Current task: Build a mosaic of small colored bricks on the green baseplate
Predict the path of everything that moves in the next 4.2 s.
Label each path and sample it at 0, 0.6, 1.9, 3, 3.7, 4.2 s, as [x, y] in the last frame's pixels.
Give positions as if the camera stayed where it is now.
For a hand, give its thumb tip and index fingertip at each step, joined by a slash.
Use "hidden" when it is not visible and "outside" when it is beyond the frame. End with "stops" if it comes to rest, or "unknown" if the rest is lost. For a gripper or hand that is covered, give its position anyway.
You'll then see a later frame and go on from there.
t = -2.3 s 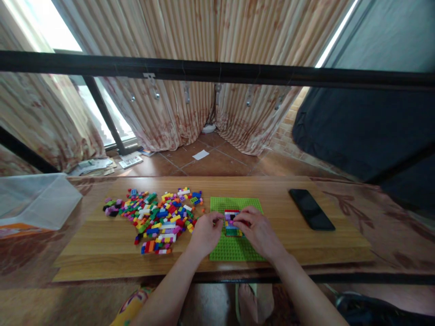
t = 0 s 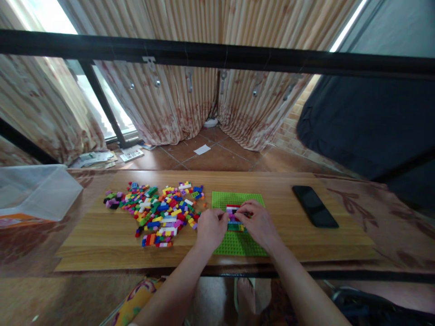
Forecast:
small pink brick: hidden hidden [178, 224] [235, 205] [230, 217] [232, 217]
left hand: [227, 214]/[228, 224] [226, 214]/[228, 225] [146, 186]/[154, 189] [219, 213]/[222, 218] [225, 219]/[230, 221] [228, 216]/[228, 225]
right hand: [237, 212]/[236, 216] [237, 211]/[237, 216] [182, 226]/[177, 221] [238, 207]/[234, 206] [235, 219]/[232, 222] [235, 218]/[231, 222]

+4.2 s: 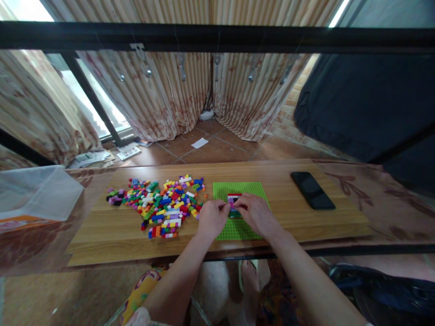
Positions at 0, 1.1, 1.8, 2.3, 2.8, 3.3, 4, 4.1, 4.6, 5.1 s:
small lilac brick: hidden hidden hidden hidden hidden [203, 204] [209, 205] [209, 204] [239, 190] [244, 197]
left hand: [229, 205]/[230, 213] [227, 205]/[231, 210] [201, 190]/[206, 197] [189, 188]/[194, 196] [190, 190]/[195, 195] [204, 201]/[207, 203] [211, 203]/[211, 202] [210, 203]/[210, 201] [205, 216]/[211, 221] [207, 212]/[212, 218]
right hand: [235, 206]/[232, 210] [236, 203]/[234, 207] [220, 205]/[218, 209] [204, 231]/[200, 228] [195, 220]/[196, 220] [204, 207]/[200, 204] [207, 209]/[204, 210] [207, 209]/[204, 210] [237, 192]/[235, 186] [246, 200]/[242, 198]

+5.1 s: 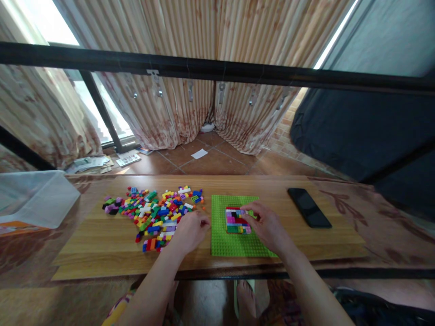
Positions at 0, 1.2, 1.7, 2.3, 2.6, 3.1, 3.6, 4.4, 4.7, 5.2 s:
small lilac brick: [243, 212] [238, 220] [236, 220] stops
small yellow brick: hidden hidden hidden hidden hidden hidden [202, 231] [189, 227] [190, 227] [199, 219]
left hand: [205, 226]/[210, 233] [220, 224]/[224, 229] [221, 225]/[225, 229] [222, 225]/[225, 228] [223, 227]/[227, 228] [219, 224]/[224, 226] [193, 202]/[197, 200] [177, 197]/[182, 195] stops
right hand: [244, 215]/[240, 213] [240, 222]/[239, 220] [238, 222]/[237, 224] [238, 220]/[237, 221] [238, 220]/[235, 220] [242, 217]/[238, 216] [229, 221]/[225, 221] [193, 228]/[190, 226] [191, 229]/[190, 227] [190, 232]/[188, 230]

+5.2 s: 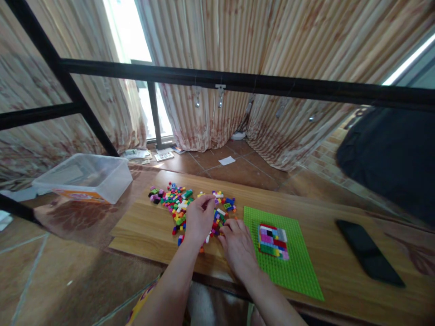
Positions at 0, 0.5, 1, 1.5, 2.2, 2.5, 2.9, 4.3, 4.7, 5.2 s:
small yellow brick: [234, 227] [248, 221] [259, 226] [276, 232] [277, 239] [275, 238] [274, 238] hidden hidden hidden
left hand: [215, 201]/[219, 200] [230, 210]/[232, 209] [262, 227]/[261, 227] [264, 230]/[264, 225] [261, 235]/[263, 235] [261, 236]/[263, 236] [259, 236]/[263, 236] [259, 239]/[266, 242] [246, 225]/[252, 225] [222, 212]/[226, 211]
right hand: [221, 236]/[219, 234] [245, 223]/[244, 220] [256, 231]/[252, 224] [279, 236]/[273, 233] [278, 242]/[272, 239] [276, 242]/[271, 234] [277, 241]/[272, 235] [275, 240]/[270, 243] [276, 240]/[271, 240] [274, 239]/[268, 235]

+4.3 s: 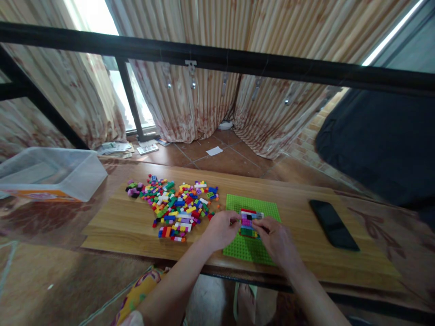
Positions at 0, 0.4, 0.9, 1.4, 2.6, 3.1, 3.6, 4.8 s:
lime green brick: hidden hidden hidden hidden [236, 202] [264, 219] [263, 223] [258, 223]
left hand: [239, 224]/[246, 227] [227, 212]/[233, 212] [204, 202]/[208, 201] [209, 199]/[213, 193] [234, 204]/[239, 203] [261, 215]/[261, 217] [241, 213]/[244, 213] [241, 214]/[236, 202]
right hand: [254, 224]/[250, 227] [254, 224]/[250, 224] [252, 223]/[247, 220] [252, 222]/[247, 220] [255, 219]/[249, 210] [268, 223]/[265, 218] [267, 227]/[263, 223] [267, 216]/[267, 211]

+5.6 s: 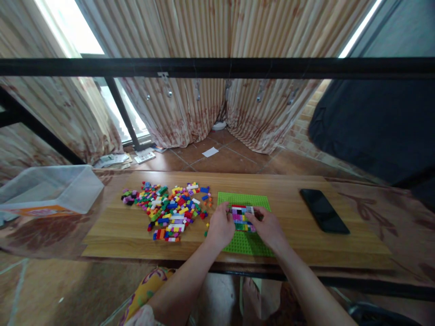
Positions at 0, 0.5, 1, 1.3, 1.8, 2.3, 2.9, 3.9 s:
small blue brick: hidden hidden hidden [206, 196] [241, 205] [256, 215] [255, 217] [254, 221]
left hand: [228, 215]/[230, 203] [210, 206]/[214, 197] [205, 197]/[208, 192] [204, 198]/[208, 195] [241, 208]/[241, 202] [257, 218]/[261, 211] [237, 212]/[241, 206] [231, 210]/[235, 205]
right hand: [247, 212]/[248, 210] [248, 211]/[248, 210] [257, 207]/[253, 210] [264, 204]/[259, 209] [256, 206]/[251, 202] [256, 211]/[253, 209] [255, 216]/[254, 216] [251, 214]/[251, 218]

